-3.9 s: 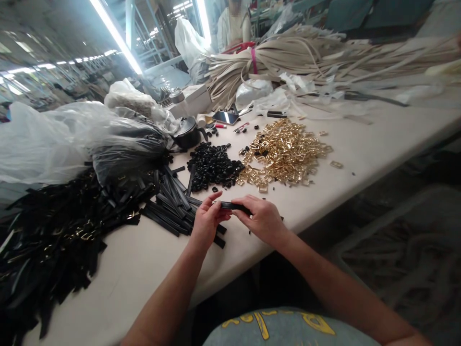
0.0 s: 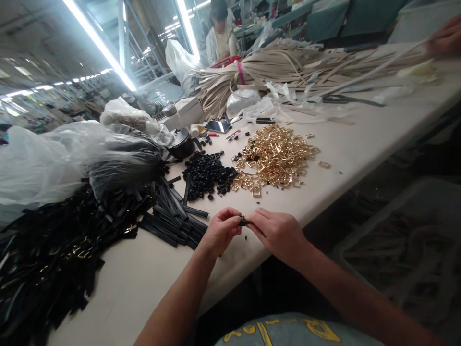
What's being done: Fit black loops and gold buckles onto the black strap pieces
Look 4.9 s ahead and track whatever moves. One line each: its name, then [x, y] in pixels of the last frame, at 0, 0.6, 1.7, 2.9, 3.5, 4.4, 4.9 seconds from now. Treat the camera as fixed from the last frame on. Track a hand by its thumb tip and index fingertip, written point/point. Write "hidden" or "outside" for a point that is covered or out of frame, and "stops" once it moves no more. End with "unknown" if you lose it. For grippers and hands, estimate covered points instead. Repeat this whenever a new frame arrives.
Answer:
black strap piece: [249, 223] [265, 236] [281, 216] [253, 229] [256, 222] stops
small black loop: [243, 221] [255, 232] hidden hidden hidden hidden hidden
left hand: [241, 218]/[237, 217] [251, 229]/[246, 224] [250, 183]/[251, 185] [237, 221]/[235, 213] [246, 222]/[245, 215] [246, 224]/[247, 220] [240, 217]/[239, 219]
right hand: [250, 223]/[247, 223] [263, 236]/[269, 244] [282, 219]/[280, 225] [251, 221]/[246, 230] [253, 221]/[252, 230] [249, 224]/[253, 233] [261, 223]/[262, 232]

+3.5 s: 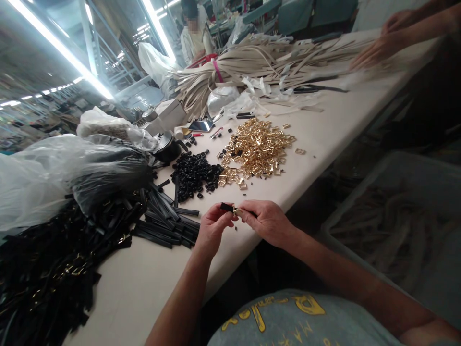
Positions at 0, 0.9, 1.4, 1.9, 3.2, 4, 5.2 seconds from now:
black strap piece: [241, 211] [241, 212] [241, 212] [238, 212] [240, 203] [236, 208] [221, 178]
right hand: [237, 211]/[238, 219] [234, 214]/[240, 222] [246, 212]/[248, 219] [240, 212]/[241, 219] [239, 204]/[243, 207] [236, 204]/[240, 207] [227, 197]/[223, 197]

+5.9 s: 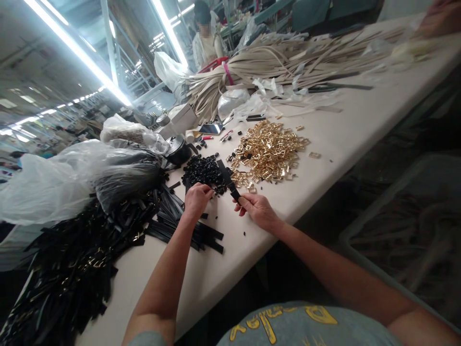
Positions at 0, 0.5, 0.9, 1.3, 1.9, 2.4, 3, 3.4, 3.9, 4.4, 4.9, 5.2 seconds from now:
black strap piece: [230, 185] [227, 195] [227, 189] [227, 189] [225, 191] [223, 198] [223, 193] [223, 193] [222, 192] [221, 192] [219, 198] [218, 199]
small black loop: hidden [221, 198] [219, 208] [223, 205] stops
small black loop: [208, 199] [208, 199] [208, 199] [209, 198] [225, 202] [226, 204] [228, 205] [228, 205] [229, 204] [230, 202] [225, 202] [228, 205]
left hand: [213, 191]/[213, 193] [225, 199]/[224, 202] [221, 206]/[220, 209] [209, 200]/[210, 200] [225, 200]/[224, 203] [226, 206]/[223, 204] [230, 210]/[228, 203] [230, 211]/[228, 203] [231, 209]/[228, 205] [230, 205]/[233, 205] [218, 198]/[220, 198] [223, 200]/[224, 200]
right hand: [237, 198]/[234, 205] [234, 204]/[234, 212] [237, 202]/[237, 211] [236, 202]/[238, 212] [234, 204]/[237, 213] [234, 210]/[237, 217] [233, 207]/[235, 215] [234, 210]/[233, 214] [233, 210]/[231, 215] [233, 209]/[233, 216] stops

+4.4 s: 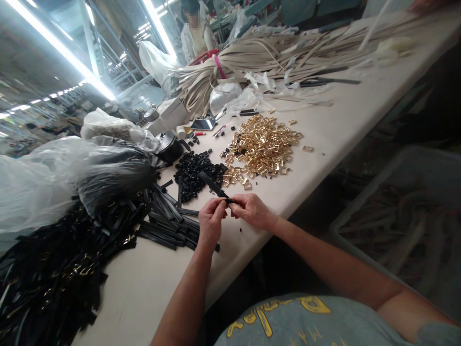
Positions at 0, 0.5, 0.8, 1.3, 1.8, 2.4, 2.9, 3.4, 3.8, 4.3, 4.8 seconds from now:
black strap piece: [216, 188] [214, 195] [214, 196] [216, 198] [213, 197] hidden hidden hidden hidden hidden hidden
black strap piece: hidden hidden hidden hidden hidden hidden hidden [193, 215] [196, 224] [185, 216] [225, 219]
left hand: [226, 202]/[229, 202] [213, 195]/[215, 195] [219, 197]/[220, 196] [226, 199]/[226, 196] [218, 199]/[219, 196] [59, 289]/[70, 279] unknown
right hand: [229, 205]/[229, 213] [231, 204]/[234, 213] [229, 204]/[232, 212] [232, 203]/[236, 210] [231, 200]/[232, 201] [230, 201]/[230, 201] [224, 204]/[223, 204] [198, 215]/[200, 212] [199, 217]/[198, 217] [198, 219]/[192, 201] [226, 224]/[222, 213]

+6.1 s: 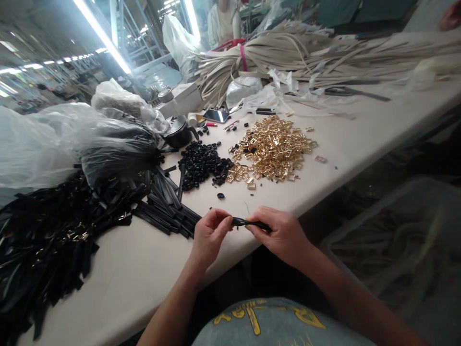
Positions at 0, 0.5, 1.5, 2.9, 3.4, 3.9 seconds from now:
black strap piece: [250, 223] [242, 226] [249, 208] [237, 210] [239, 205] [244, 198]
small black loop: [221, 196] [221, 196] [226, 199] hidden [236, 204] hidden
left hand: [229, 218]/[227, 219] [230, 217]/[226, 212] [226, 199]/[228, 194] [242, 214]/[238, 211] [232, 201]/[231, 203] [218, 179]/[219, 179]
right hand: [250, 222]/[249, 225] [237, 228]/[235, 221] [244, 207]/[245, 212] [237, 210]/[235, 193] [242, 208]/[248, 217] [246, 202]/[251, 214]

